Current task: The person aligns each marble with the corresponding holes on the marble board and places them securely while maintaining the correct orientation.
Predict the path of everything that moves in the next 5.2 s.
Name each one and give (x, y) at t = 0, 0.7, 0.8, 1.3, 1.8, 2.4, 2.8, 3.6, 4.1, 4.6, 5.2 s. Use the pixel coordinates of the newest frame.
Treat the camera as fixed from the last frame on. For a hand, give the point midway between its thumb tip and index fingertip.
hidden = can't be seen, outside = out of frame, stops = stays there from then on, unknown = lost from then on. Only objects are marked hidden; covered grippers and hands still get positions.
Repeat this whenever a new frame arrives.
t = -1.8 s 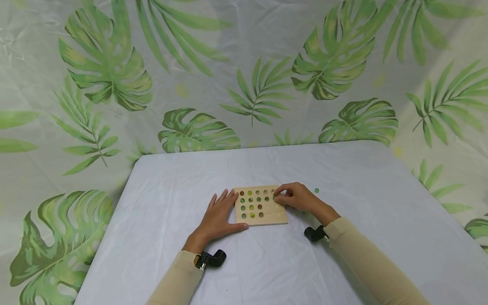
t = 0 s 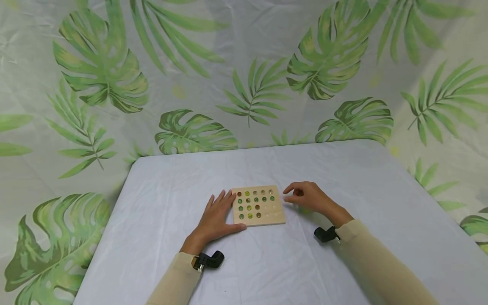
green glass marble: hidden hidden hidden (299, 209) (299, 209) (302, 210) (299, 209) (290, 205) (279, 204) (272, 204) (267, 205)
right hand: (286, 197) (294, 204) (295, 205) (299, 208) (301, 210) (303, 211) (301, 210) (292, 204) (281, 203) (274, 204) (269, 205)

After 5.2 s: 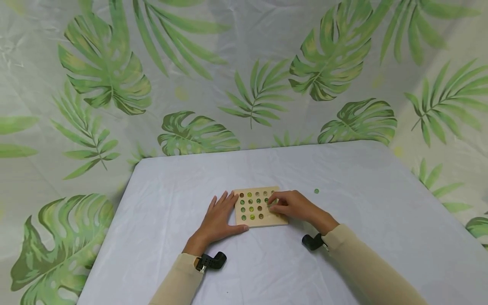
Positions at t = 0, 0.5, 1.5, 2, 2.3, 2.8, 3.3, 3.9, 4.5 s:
right hand: (271, 206) (271, 207) (270, 207) (272, 205) (280, 201) (299, 190) (309, 189) (315, 191) (318, 190)

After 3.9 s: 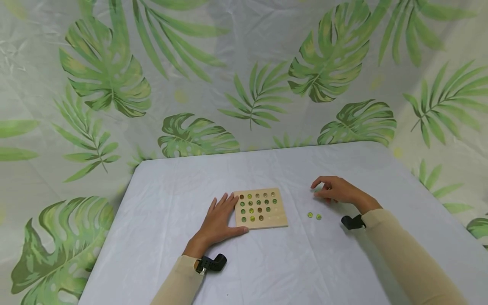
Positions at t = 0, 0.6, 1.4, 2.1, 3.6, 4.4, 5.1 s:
bright green glass marble: (316, 191) (316, 191) (317, 192) (317, 193) (317, 190) (300, 196) (289, 200)
right hand: (315, 192) (318, 191) (318, 193) (319, 194) (318, 190) (303, 197) (291, 200)

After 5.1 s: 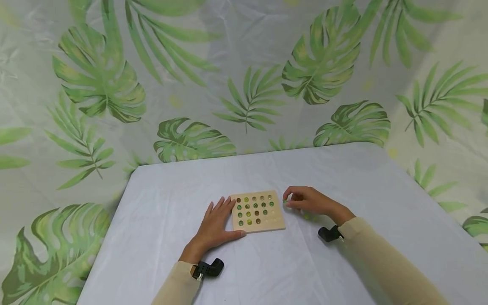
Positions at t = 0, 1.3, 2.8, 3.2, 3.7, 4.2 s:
bright green glass marble: (285, 202) (273, 208) stops
right hand: (288, 202) (276, 208) (275, 210) (276, 211) (279, 208) (294, 206)

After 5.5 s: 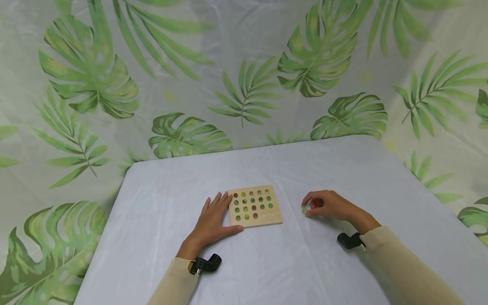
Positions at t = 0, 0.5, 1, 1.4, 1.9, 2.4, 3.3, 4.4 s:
yellow glass marble: (304, 210) (304, 210) (304, 210) (303, 209) (301, 207) (288, 207) (271, 210) (266, 213)
right hand: (307, 209) (306, 210) (307, 210) (306, 209) (303, 207) (291, 207) (274, 210) (268, 213)

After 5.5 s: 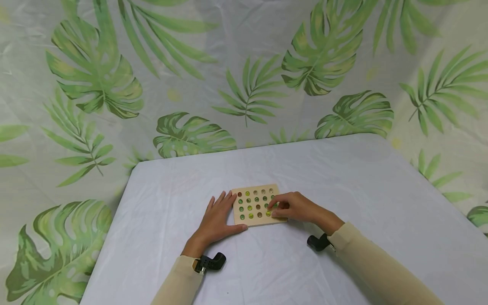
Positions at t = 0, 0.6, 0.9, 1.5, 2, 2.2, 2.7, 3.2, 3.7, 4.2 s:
yellow-green glass marble: hidden hidden hidden (318, 212) (317, 211) (318, 211) (318, 211) (315, 210) (294, 209) (280, 212)
right hand: (273, 211) (288, 206) (301, 205) (319, 210) (319, 212) (320, 212) (320, 212) (316, 211) (297, 209) (283, 211)

